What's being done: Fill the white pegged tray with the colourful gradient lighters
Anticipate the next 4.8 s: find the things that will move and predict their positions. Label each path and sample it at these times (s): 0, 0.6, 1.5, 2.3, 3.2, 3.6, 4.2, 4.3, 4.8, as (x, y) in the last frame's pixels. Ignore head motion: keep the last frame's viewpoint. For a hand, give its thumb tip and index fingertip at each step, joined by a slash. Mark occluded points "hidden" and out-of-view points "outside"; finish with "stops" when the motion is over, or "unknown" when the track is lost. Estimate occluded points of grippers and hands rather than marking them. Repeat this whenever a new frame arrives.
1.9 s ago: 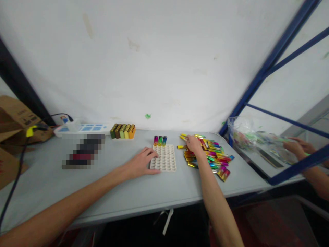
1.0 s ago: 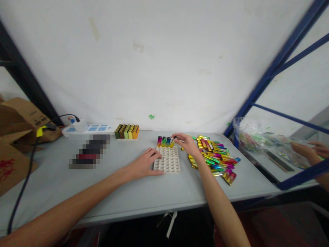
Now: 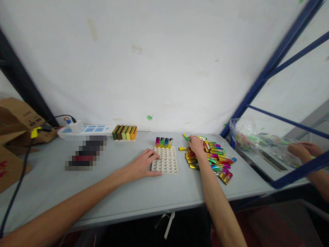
green-gold gradient lighter: (187, 138) (180, 138) (175, 142) stops
dark gold gradient lighter: (183, 149) (183, 149) (183, 149) (183, 149) (183, 149) (183, 149) (183, 149) (184, 149) (181, 138)
right hand: (190, 142)/(188, 139) (185, 133)/(183, 134) (174, 143)/(174, 141) (174, 145)/(173, 143) (174, 145)/(174, 142) (173, 146)/(175, 143) (184, 148)/(183, 145) (186, 150)/(185, 148) (181, 140)/(182, 138)

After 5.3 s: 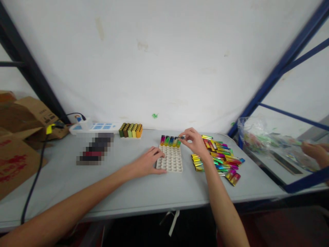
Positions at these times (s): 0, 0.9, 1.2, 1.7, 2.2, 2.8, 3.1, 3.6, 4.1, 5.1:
dark gold gradient lighter: (181, 138) (162, 142) stops
red-gold gradient lighter: hidden hidden hidden (196, 149) (185, 136) (171, 141) (167, 141) (165, 142) (171, 140) (167, 142)
right hand: (180, 139)/(179, 137) (164, 143)/(161, 135) (191, 137)/(189, 135) (197, 152)/(196, 149) (183, 137)/(185, 135) (169, 144)/(169, 137) (167, 144)/(166, 138) (164, 144)/(165, 140) (170, 141)/(171, 138) (163, 141)/(169, 143)

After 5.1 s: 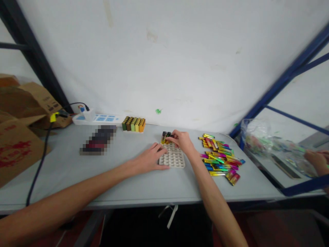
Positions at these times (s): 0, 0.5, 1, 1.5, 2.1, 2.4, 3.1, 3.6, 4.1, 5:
red-gold gradient lighter: hidden hidden (204, 139) (195, 133) (173, 138) stops
red-gold gradient lighter: hidden hidden hidden hidden hidden hidden (194, 138) (191, 134) (181, 138) (177, 139)
right hand: (166, 137)/(171, 139) (190, 130)/(190, 130) (205, 138)/(206, 137) (190, 134)/(190, 132) (174, 139)/(173, 136) (176, 137)/(174, 133) (196, 138)/(194, 138) (191, 135)/(193, 131) (180, 141)/(180, 137) (180, 139)/(180, 136)

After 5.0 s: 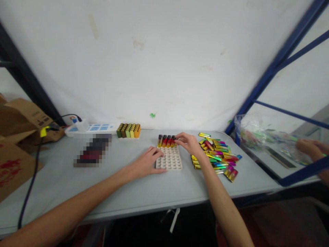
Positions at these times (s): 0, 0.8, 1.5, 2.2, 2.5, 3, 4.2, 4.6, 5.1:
red-gold gradient lighter: hidden hidden (191, 130) (180, 140) (176, 142) stops
green-gold gradient lighter: hidden hidden hidden hidden hidden hidden (178, 134) (166, 142) (164, 140)

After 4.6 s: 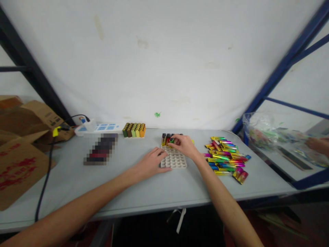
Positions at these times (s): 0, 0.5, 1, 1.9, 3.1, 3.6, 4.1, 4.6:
green-gold gradient lighter: (171, 141) (169, 139) (165, 141) stops
green-gold gradient lighter: (193, 142) (193, 142) (193, 142) (191, 136) (169, 141) stops
right hand: (168, 144)/(170, 142) (167, 142)/(168, 139) (163, 144)/(162, 139) (190, 138)/(189, 135) (171, 143)/(170, 139) (191, 132)/(190, 131) unknown

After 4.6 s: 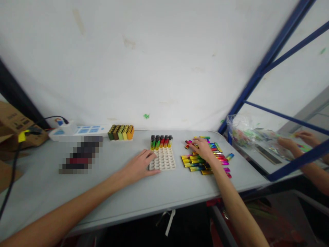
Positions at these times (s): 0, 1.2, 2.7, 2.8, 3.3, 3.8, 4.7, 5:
red-gold gradient lighter: (189, 145) (163, 143) stops
magenta-gold gradient lighter: hidden hidden (189, 143) (188, 141) (176, 142) (167, 144) stops
right hand: (190, 144)/(191, 145) (166, 146)/(166, 134) (187, 140)/(189, 136) (187, 143)/(188, 138) (173, 144)/(175, 141) (168, 145)/(167, 141) (192, 141)/(191, 139) (187, 142)/(185, 138)

